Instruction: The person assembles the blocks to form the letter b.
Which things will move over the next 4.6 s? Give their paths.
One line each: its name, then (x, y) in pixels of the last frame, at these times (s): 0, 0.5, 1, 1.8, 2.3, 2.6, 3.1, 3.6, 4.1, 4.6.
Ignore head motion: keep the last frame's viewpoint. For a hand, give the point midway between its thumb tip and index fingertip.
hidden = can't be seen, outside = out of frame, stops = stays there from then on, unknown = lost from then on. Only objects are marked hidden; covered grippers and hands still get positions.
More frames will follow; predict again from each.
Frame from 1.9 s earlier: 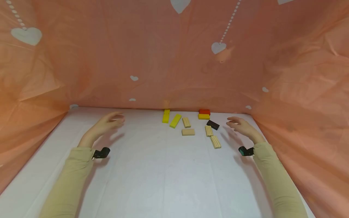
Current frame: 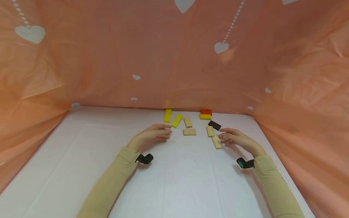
left hand: (167, 131) (177, 129) (182, 130) (185, 131) (186, 131) (186, 132) (186, 134) (185, 134) stops
right hand: (220, 134) (218, 134) (217, 137) (214, 141) stops

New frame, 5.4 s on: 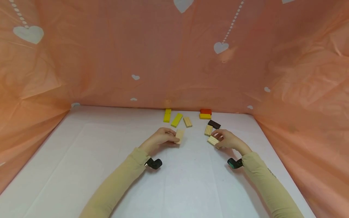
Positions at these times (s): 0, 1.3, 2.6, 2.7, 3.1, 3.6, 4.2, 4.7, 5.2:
plain light wooden block: (179, 137) (165, 152) (165, 171) stops
striped wooden block: (214, 142) (208, 142) (181, 147) (179, 148) (175, 150) (172, 152) stops
left hand: (176, 139) (161, 155) (161, 172) (161, 172) (161, 173) (161, 174) (162, 174) (161, 170) (161, 171)
right hand: (211, 141) (204, 139) (180, 145) (179, 146) (174, 148) (171, 149) stops

